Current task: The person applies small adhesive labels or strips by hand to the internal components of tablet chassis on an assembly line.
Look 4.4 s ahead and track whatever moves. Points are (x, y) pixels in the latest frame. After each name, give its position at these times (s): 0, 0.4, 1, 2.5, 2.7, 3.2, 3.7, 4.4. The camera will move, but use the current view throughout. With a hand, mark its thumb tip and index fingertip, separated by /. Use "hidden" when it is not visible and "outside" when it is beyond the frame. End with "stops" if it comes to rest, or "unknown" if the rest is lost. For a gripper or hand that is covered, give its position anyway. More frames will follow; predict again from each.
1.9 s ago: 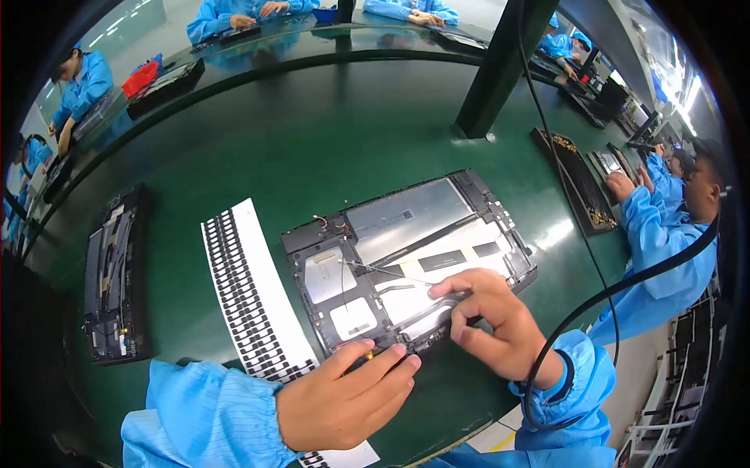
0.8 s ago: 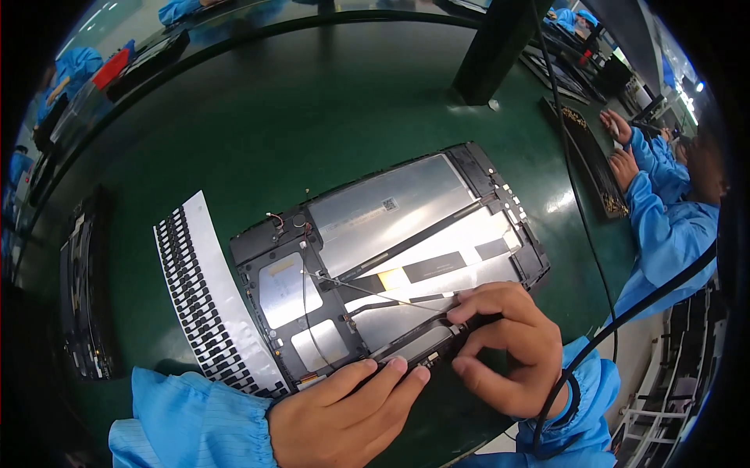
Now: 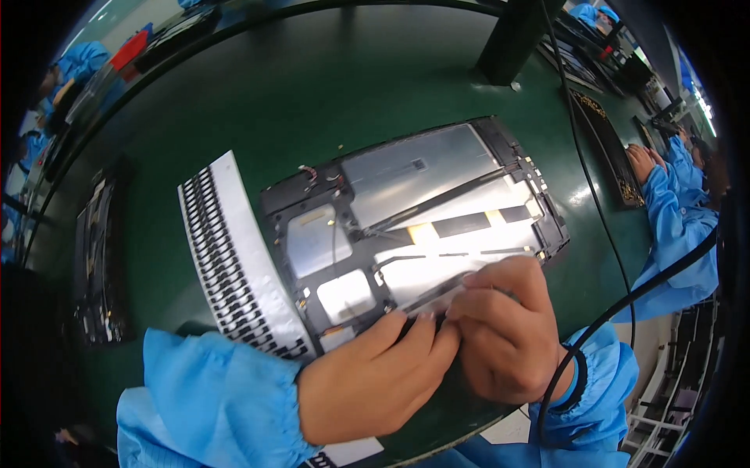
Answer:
black open tablet chassis: (410, 228) (417, 245) (417, 245) (454, 210) (452, 209) (465, 204) (460, 207) (468, 197)
left hand: (408, 375)/(428, 354) (301, 432)/(317, 403) (293, 426)/(303, 391) (468, 342)/(501, 310) (489, 328)/(512, 301) (491, 329)/(517, 298) (483, 318)/(506, 296) (490, 268)/(511, 249)
right hand: (468, 347)/(468, 326) (416, 425)/(408, 418) (315, 454)/(322, 447) (533, 279)/(542, 276) (534, 279)/(543, 277) (535, 292)/(538, 273) (535, 278)/(541, 266) (548, 253)/(558, 249)

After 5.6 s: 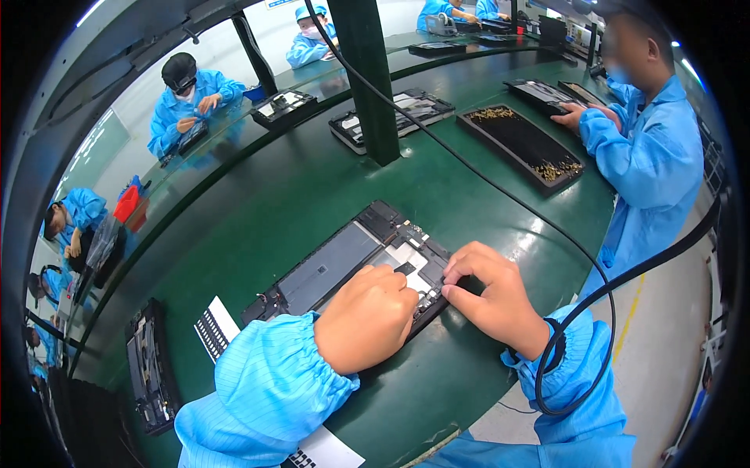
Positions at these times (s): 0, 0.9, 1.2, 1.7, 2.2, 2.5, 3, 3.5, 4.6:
black open tablet chassis: (357, 275) (337, 305) (246, 309) (132, 369) (148, 369) (153, 373) (144, 367) stops
black open tablet chassis: (396, 118) (396, 118) (396, 118) (396, 118) (396, 118) (396, 118) (309, 156) (298, 163) (312, 236)
left hand: (406, 310)/(407, 303) (305, 402)/(272, 358) (247, 408)/(180, 360) (171, 433)/(151, 421) (170, 417)/(158, 415) (173, 424)/(157, 434) (264, 347)/(251, 313) (305, 213)/(288, 192) (298, 418)/(273, 372)
right hand: (449, 290)/(454, 281) (428, 272)/(440, 237) (379, 249)/(379, 202) (116, 271)/(124, 241) (132, 287)/(140, 275) (140, 296)/(147, 281) (342, 150)/(358, 134) (355, 128)/(381, 121) (394, 159)/(378, 169)

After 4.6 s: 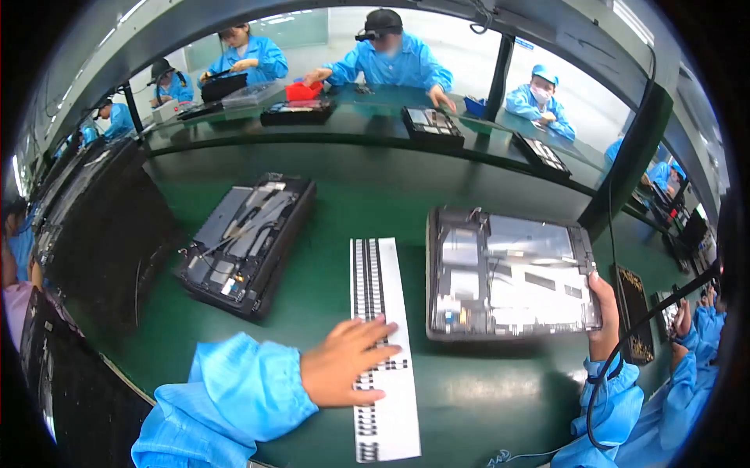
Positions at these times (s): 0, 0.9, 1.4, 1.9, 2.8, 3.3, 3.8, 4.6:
black open tablet chassis: (512, 275) (490, 324) (490, 324) (483, 330) (482, 326) (487, 325) (481, 326) (483, 337)
left hand: (381, 396)/(397, 345) (382, 387)/(395, 346) (372, 381)/(387, 341) (416, 413)/(445, 405) (455, 410)/(474, 395) (451, 407)/(473, 393) (447, 410)/(469, 398) (339, 412)/(370, 391)
right hand: (592, 273)/(575, 269) (402, 375)/(409, 373) (396, 372)/(403, 362) (506, 389)/(508, 385) (495, 397)/(501, 390) (495, 405)/(501, 389) (496, 403)/(500, 385) (356, 440)/(368, 439)

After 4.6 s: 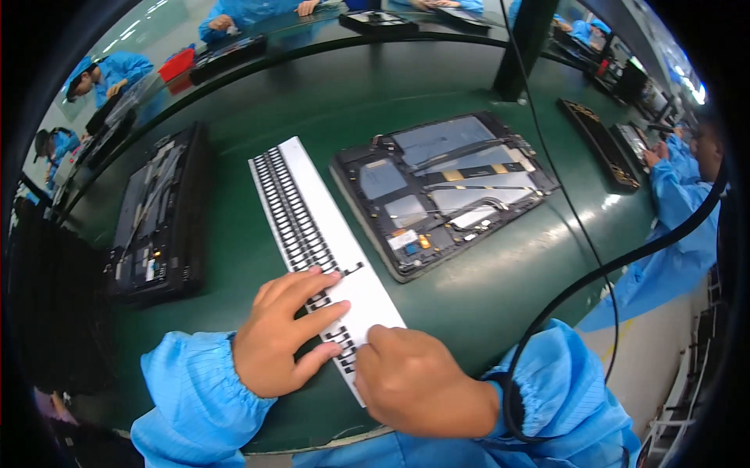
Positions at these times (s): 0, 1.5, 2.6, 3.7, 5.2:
black open tablet chassis: (443, 190) (456, 169) (459, 168) (432, 189) (140, 193)
left hand: (328, 351)/(346, 310) (481, 259)/(496, 247) (503, 243)/(512, 230) (341, 210)/(324, 151) (99, 278)/(98, 270)
right hand: (362, 376)/(374, 368) (544, 214)/(547, 211) (541, 219)/(541, 207) (530, 203)/(525, 164) (391, 189)/(375, 154)

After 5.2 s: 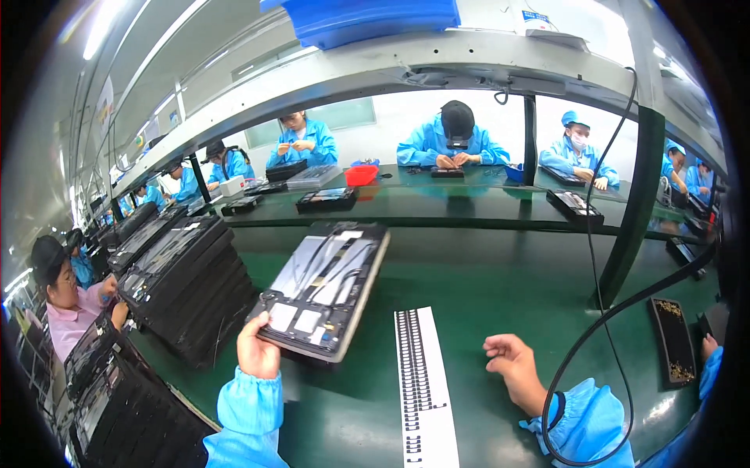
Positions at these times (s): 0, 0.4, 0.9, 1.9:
black open tablet chassis: (322, 288) (317, 300) (314, 300) (317, 309)
left hand: (263, 315)/(264, 309) (260, 315)/(262, 308) (243, 291)/(240, 276) (285, 291)/(308, 277)
right hand: (486, 367)/(486, 341) (477, 378)/(476, 361) (467, 356)/(463, 339) (325, 312)/(373, 292)

